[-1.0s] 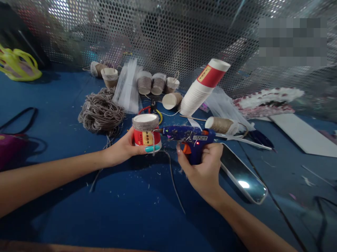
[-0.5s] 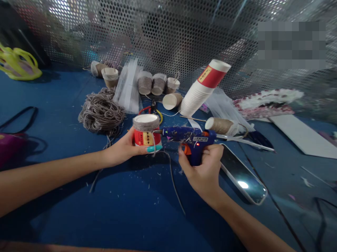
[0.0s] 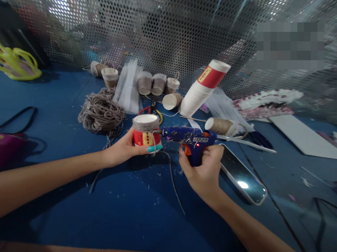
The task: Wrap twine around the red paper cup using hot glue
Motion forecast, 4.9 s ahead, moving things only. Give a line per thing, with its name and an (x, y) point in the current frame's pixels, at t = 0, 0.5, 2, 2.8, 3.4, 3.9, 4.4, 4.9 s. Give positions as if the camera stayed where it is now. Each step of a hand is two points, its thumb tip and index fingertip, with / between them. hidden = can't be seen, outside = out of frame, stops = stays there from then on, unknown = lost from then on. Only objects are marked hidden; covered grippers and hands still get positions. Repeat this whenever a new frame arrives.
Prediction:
length of grey-brown twine: (146, 127) (146, 126) (145, 126) (148, 127) (162, 130) (162, 139) stops
left hand: (156, 148)/(153, 132) (155, 147)/(154, 130) (154, 149)/(152, 131) (148, 144)/(144, 122) (148, 145)/(146, 123) (146, 140)/(144, 126) (145, 136)/(143, 129) (146, 135)/(142, 130)
right hand: (179, 150)/(201, 150) (181, 149)/(201, 150) (184, 146)/(205, 147) (185, 135)/(201, 138) (176, 158)/(188, 157) (167, 164)/(173, 160) (169, 165)/(175, 164) (169, 167)/(174, 167)

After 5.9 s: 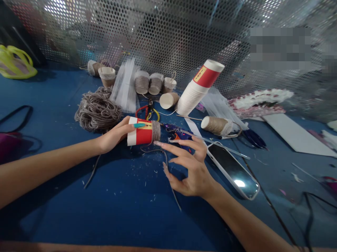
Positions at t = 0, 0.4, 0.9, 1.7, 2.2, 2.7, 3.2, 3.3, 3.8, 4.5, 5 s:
red and white paper cup: (143, 132) (143, 133) (141, 129) (141, 130) (141, 124) (146, 136) (139, 127) (138, 123) (132, 118) (143, 131) (144, 134)
blue hot glue gun: (182, 135) (182, 135) (182, 135) (182, 135) (182, 135) (182, 135) (183, 134) (182, 134) (183, 132) (192, 135) (189, 136)
length of grey-brown twine: (156, 132) (157, 132) (155, 129) (154, 128) (153, 120) (157, 134) (144, 126) (136, 123) (125, 111) (140, 121) (142, 123)
left hand: (139, 124)/(138, 123) (140, 125)/(139, 124) (138, 122)/(144, 121) (138, 119)/(147, 123) (134, 115)/(143, 116) (148, 155)/(147, 125) (145, 141)/(137, 117) (145, 140)/(135, 116) (144, 136)/(142, 121) (149, 146)/(153, 133) (150, 150)/(154, 137)
right hand: (167, 164)/(170, 166) (164, 162)/(167, 161) (167, 165)/(169, 166) (163, 161)/(166, 161) (168, 160)/(169, 156) (159, 177)/(162, 157) (175, 135)/(194, 136) (171, 135)/(193, 134) (177, 137)/(192, 131) (178, 144)/(208, 149) (177, 148)/(204, 149)

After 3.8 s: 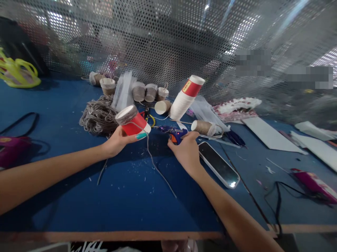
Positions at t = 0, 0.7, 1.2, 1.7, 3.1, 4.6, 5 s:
red and white paper cup: (133, 122) (142, 133) (143, 135) (143, 136) (142, 135) (142, 136) (144, 141)
blue hot glue gun: (175, 134) (181, 135) (179, 135) (180, 136) (182, 132) (174, 135) (174, 135)
length of grey-brown twine: (127, 116) (139, 125) (141, 126) (141, 127) (140, 127) (150, 128) (156, 138)
left hand: (143, 137)/(141, 125) (148, 145)/(150, 135) (148, 148)/(151, 138) (148, 148)/(152, 138) (147, 148)/(148, 142) (139, 143)/(148, 130) (141, 135)/(143, 134)
right hand: (171, 139)/(183, 133) (172, 143)/(194, 145) (171, 146)/(191, 145) (172, 146)/(192, 146) (176, 144)/(195, 144) (164, 161)/(174, 144) (165, 160)/(174, 146)

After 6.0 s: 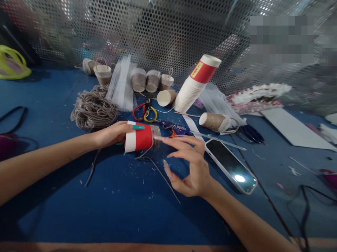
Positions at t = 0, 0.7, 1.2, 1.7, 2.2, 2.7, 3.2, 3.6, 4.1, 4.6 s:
red and white paper cup: (142, 138) (142, 137) (141, 134) (140, 133) (138, 126) (137, 126) (135, 122) (139, 127) (138, 126) (147, 146)
length of grey-brown twine: (156, 136) (156, 136) (155, 131) (154, 130) (151, 123) (150, 124) (148, 120) (152, 125) (151, 123) (151, 137)
right hand: (168, 163)/(169, 158) (166, 164)/(166, 159) (168, 164)/(169, 164) (165, 163)/(164, 157) (162, 162)/(163, 161) (162, 161)/(163, 159) (164, 157)/(165, 160) (161, 160)/(164, 161) (168, 158)/(172, 154) (157, 172)/(171, 127)

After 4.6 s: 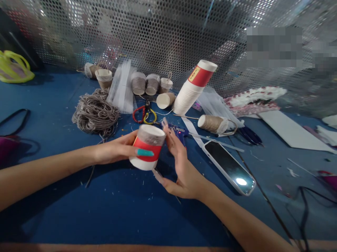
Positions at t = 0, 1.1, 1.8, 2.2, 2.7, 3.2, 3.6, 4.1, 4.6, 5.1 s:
red and white paper cup: (147, 148) (137, 139) (141, 139) (142, 139) (142, 139) (141, 139) (141, 139) (140, 138) (140, 140) (141, 136)
blue hot glue gun: (179, 133) (180, 129) (183, 137) (182, 137) (183, 137) (184, 137) (185, 136) (188, 135) (187, 133) (185, 129)
length of grey-brown twine: (151, 139) (131, 130) (137, 129) (137, 130) (138, 130) (137, 129) (136, 129) (135, 130) (135, 131) (143, 122)
left hand: (144, 155)/(154, 138) (135, 153)/(148, 139) (138, 150)/(150, 135) (140, 151)/(151, 137) (140, 151)/(150, 133) (140, 151)/(151, 132) (139, 151)/(150, 135) (136, 150)/(149, 137) (137, 152)/(149, 139) (136, 144)/(148, 135)
right hand: (156, 174)/(170, 128) (172, 135)/(181, 138) (172, 145)/(190, 144) (173, 146)/(189, 145) (174, 146)/(191, 145) (176, 146)/(192, 145) (178, 146)/(194, 144) (179, 144)/(196, 144) (180, 143)/(196, 143) (176, 133)/(195, 135)

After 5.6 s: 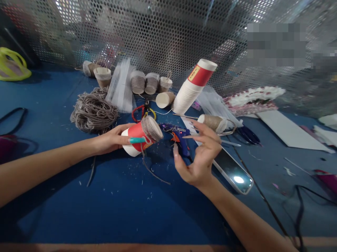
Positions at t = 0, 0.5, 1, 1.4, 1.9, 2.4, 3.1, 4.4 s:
length of grey-brown twine: (149, 129) (153, 133) (153, 133) (154, 136) (153, 132) stops
left hand: (136, 141)/(147, 131) (134, 139)/(146, 132) (134, 135)/(147, 133) (140, 131)/(149, 134) (139, 124)/(144, 133) (139, 125)/(144, 134) (139, 124)/(145, 132) (138, 121)/(142, 132)
right hand: (175, 150)/(188, 141) (166, 167)/(166, 164) (167, 165)/(168, 163) (166, 166)/(167, 168) (167, 165)/(169, 165) (166, 165)/(165, 163) (166, 164)/(165, 154) (168, 167)/(170, 165)

